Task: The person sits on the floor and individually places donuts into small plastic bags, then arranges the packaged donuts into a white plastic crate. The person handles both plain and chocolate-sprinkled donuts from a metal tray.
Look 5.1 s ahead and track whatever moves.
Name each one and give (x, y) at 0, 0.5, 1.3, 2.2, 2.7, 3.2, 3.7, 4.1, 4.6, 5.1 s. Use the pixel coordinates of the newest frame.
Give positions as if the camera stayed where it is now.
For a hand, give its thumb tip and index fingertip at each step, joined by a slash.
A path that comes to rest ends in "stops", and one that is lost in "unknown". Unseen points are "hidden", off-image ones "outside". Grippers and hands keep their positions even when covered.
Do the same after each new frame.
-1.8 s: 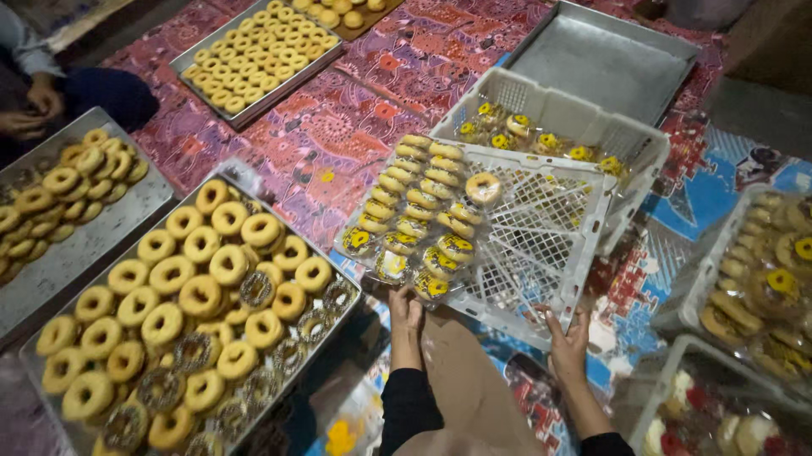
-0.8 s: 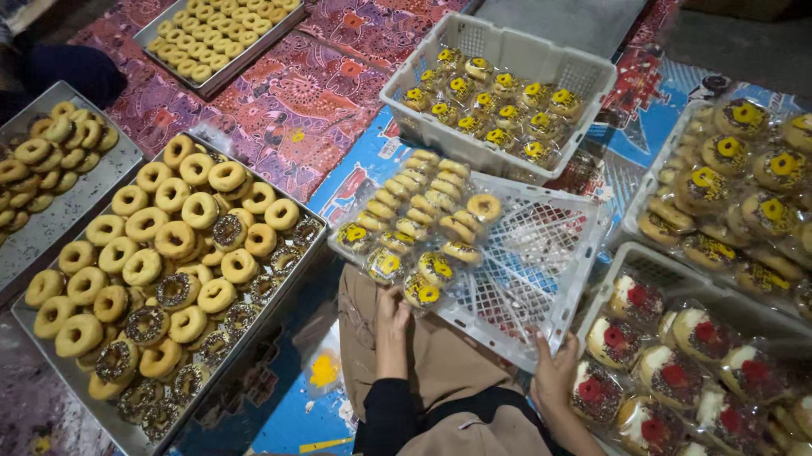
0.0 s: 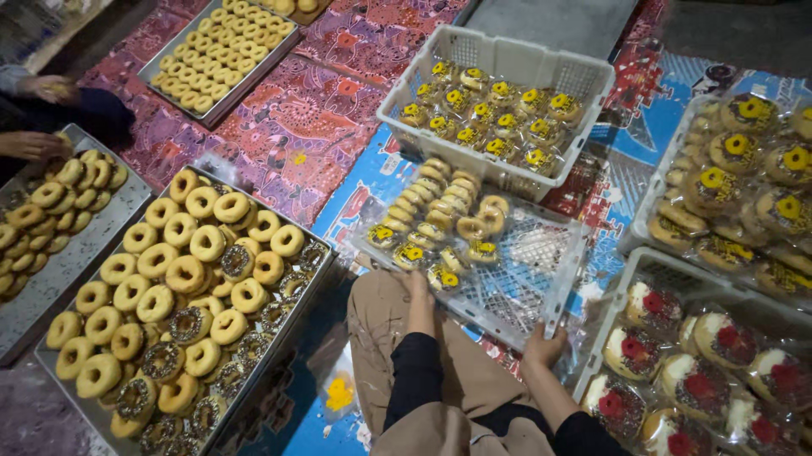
white perforated plastic crate lid: (477, 253) (478, 247) (462, 241) stops
left hand: (416, 259)/(387, 256) (428, 252)/(407, 243) (404, 352)/(393, 333) (357, 402)/(356, 391) (352, 408)/(352, 394) (350, 413)/(352, 399) (339, 408)/(342, 394) (343, 412)/(346, 398) (336, 416)/(338, 404) (337, 417)/(341, 404)
right hand: (543, 311)/(557, 315) (533, 311)/(563, 309) (514, 122)/(518, 115) (459, 182)/(465, 171) (461, 193)/(466, 178) (425, 277)/(422, 265) (463, 281)/(475, 265) (476, 279)/(470, 265) (487, 264)/(494, 251) (498, 254)/(502, 240)

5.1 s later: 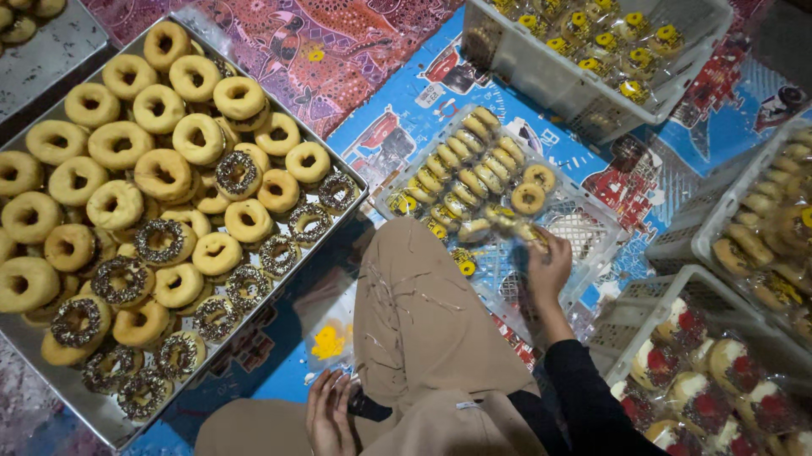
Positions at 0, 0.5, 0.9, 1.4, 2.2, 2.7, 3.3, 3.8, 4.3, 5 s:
white perforated plastic crate lid: (501, 222) (501, 222) (501, 222) (501, 222) (501, 222) (501, 222) (501, 222) (501, 222) (501, 222) (516, 201)
bagged donut: (532, 236) (493, 249) (489, 268) (491, 236) (491, 236) hidden hidden hidden hidden hidden
bagged donut: (475, 231) (477, 261) (476, 267) (478, 249) (478, 249) hidden hidden hidden hidden hidden
right hand: (531, 242)/(539, 228) (495, 251)/(500, 234) (480, 278)/(496, 252) (503, 247)/(512, 232) (500, 216)/(505, 204) (512, 212)/(525, 196) (531, 190)/(545, 181) (542, 212)/(552, 199) (514, 238)/(534, 223) (539, 237)/(567, 221)

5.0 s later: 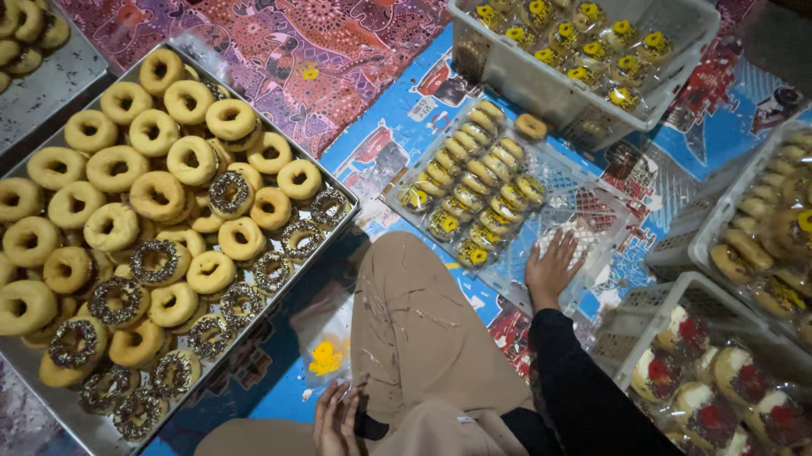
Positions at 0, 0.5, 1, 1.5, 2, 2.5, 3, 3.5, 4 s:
chocolate-sprinkled donut: (228, 193) (228, 193) (228, 193) (228, 193) (228, 193) (228, 193) (229, 200) (295, 395) (275, 418)
small clear bag with yellow logo: hidden hidden hidden hidden (318, 390) (312, 383) outside outside outside
left hand: (331, 395)/(332, 381) (336, 339)/(340, 319) (344, 348)/(345, 334) (340, 454)/(329, 442) (330, 388)/(306, 392) (319, 382)/(313, 367) outside outside/(187, 446) outside
right hand: (534, 245)/(562, 227) (542, 100)/(557, 117) (525, 125)/(525, 106) (498, 167)/(495, 146) (314, 374)/(311, 360) (321, 400)/(300, 398) (183, 280)/(191, 227) outside/(232, 397) outside

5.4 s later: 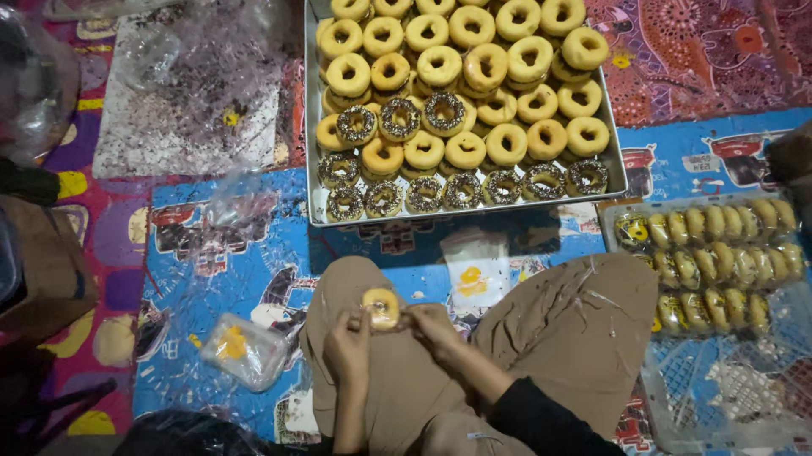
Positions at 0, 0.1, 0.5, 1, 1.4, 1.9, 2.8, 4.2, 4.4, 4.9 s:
chocolate-sprinkled donut: (381, 308) (383, 303) (391, 290) (400, 274) (407, 262) stops
chocolate-sprinkled donut: (443, 111) (443, 111) (443, 111) (443, 111) (456, 165) (432, 244) (412, 320) hidden hidden hidden
chocolate-sprinkled donut: (398, 118) (398, 118) (398, 118) (398, 118) (398, 118) (398, 118) (398, 118) (398, 118) (398, 118) (419, 149)
small clear bag with yellow logo: (382, 313) (384, 308) (391, 293) (400, 275) (407, 262) stops
small clear bag with yellow logo: hidden hidden (468, 278) (393, 240) (355, 214) (423, 249) (414, 329) hidden hidden hidden
small clear bag with yellow logo: hidden hidden hidden hidden hidden hidden hidden (496, 256) (419, 251) (319, 225)
left hand: (365, 304)/(356, 313) (372, 298)/(361, 306) (439, 251)/(419, 248) (365, 236)/(371, 230) (327, 213)/(344, 198) (422, 248)/(396, 227) (404, 291)/(403, 282) (505, 295)/(509, 281) (394, 261)/(391, 244) (289, 227)/(300, 215)
right hand: (416, 290)/(412, 298) (438, 277)/(438, 279) (467, 267)/(465, 264) (429, 225)/(436, 200) (452, 188)/(502, 124) (457, 270)/(485, 220) (509, 324)/(504, 293) (497, 288)/(487, 267) (425, 298)/(419, 261) (399, 176)/(438, 117)

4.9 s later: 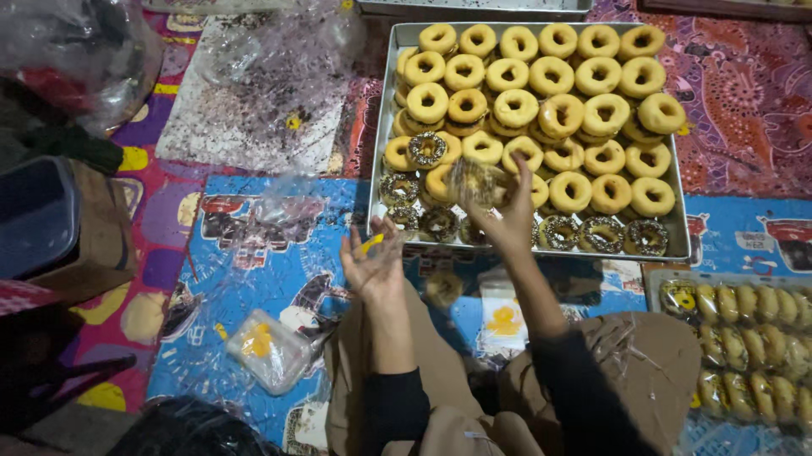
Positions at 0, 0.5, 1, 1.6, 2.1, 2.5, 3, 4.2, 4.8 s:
chocolate-sprinkled donut: (480, 184) (484, 293) (511, 320) (548, 364) (426, 308) (437, 301) (437, 285) hidden hidden
small clear bag with yellow logo: (372, 242) (432, 266) (518, 331) (559, 375) (430, 303) (438, 304) (440, 285) hidden hidden
left hand: (344, 240)/(354, 229) (415, 266)/(408, 233) (463, 311)/(441, 276) (542, 400)/(547, 387) (412, 292)/(412, 293) (429, 295)/(414, 301) (452, 309)/(428, 275) (527, 327)/(526, 303) (501, 325)/(508, 314)
right hand: (465, 208)/(512, 158) (485, 320)/(552, 252) (519, 363)/(526, 305) (544, 396)/(548, 384) (450, 304)/(446, 302) (450, 313)/(455, 324) (441, 317)/(454, 286) outside outside

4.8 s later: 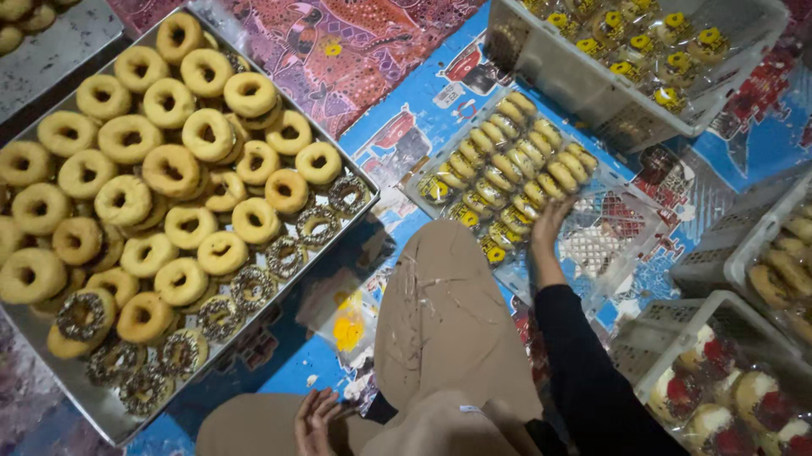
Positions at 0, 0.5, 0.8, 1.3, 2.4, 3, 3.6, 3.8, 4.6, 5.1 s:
chocolate-sprinkled donut: (81, 315) (81, 315) (81, 315) (81, 315) (81, 315) (89, 320) (224, 407) (275, 420) outside (278, 453)
small clear bag with yellow logo: hidden (330, 356) (322, 353) (324, 387) (224, 413) outside outside outside outside outside
left hand: (302, 399)/(307, 374) (339, 387)/(316, 372) (356, 390)/(333, 367) (282, 376)/(294, 358) outside outside outside outside outside outside
right hand: (556, 196)/(577, 191) (341, 346)/(331, 333) (293, 326)/(291, 308) (306, 374)/(300, 352) outside/(217, 437) (6, 445)/outside outside outside (311, 411)/(296, 386) (281, 439)/(288, 449)

